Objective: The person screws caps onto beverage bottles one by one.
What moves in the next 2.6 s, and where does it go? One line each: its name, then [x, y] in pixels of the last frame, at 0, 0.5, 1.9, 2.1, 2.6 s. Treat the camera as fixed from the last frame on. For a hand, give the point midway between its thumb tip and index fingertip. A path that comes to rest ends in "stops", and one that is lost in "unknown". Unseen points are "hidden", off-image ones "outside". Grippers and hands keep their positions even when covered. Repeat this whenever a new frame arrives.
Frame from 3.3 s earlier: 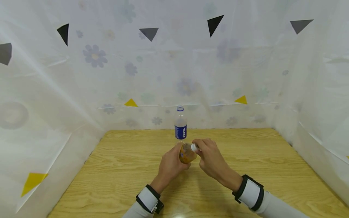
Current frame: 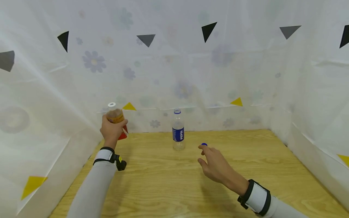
amber tea bottle with yellow and red label: [117, 123] [122, 140] [124, 142] stops
white bottle cap: [112, 105] [116, 122] [117, 126] stops
left hand: [120, 117] [124, 134] [124, 139] [118, 134] [112, 98]
right hand: [200, 154] [199, 156] [200, 161] stops

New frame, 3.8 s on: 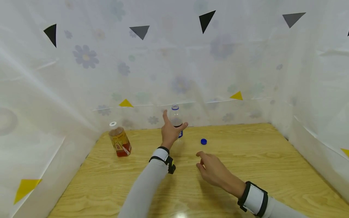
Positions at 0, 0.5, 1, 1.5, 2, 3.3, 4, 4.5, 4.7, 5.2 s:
clear bottle with blue label: [177, 126] [176, 125] [176, 125] [183, 144] stops
blue bottle cap: [203, 142] [203, 142] [203, 142] [203, 142] [203, 142] [202, 140] [203, 134] [204, 143] [205, 145] [205, 139]
left hand: [178, 116] [178, 117] [180, 120] [189, 142] stops
right hand: [198, 161] [199, 162] [198, 162] [199, 163] [197, 158] [203, 139] [203, 135] [203, 143] [202, 147] [203, 141]

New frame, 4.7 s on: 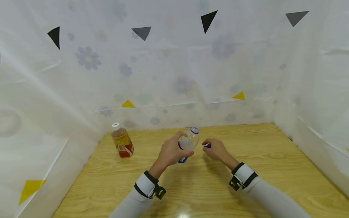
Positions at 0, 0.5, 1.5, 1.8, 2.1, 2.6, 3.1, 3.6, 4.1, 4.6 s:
blue bottle cap: [207, 146] [207, 140] [197, 128] stops
right hand: [205, 147] [206, 141] [197, 128] [198, 129] [197, 130] [195, 130] [196, 132] [193, 129] [196, 129] [196, 130]

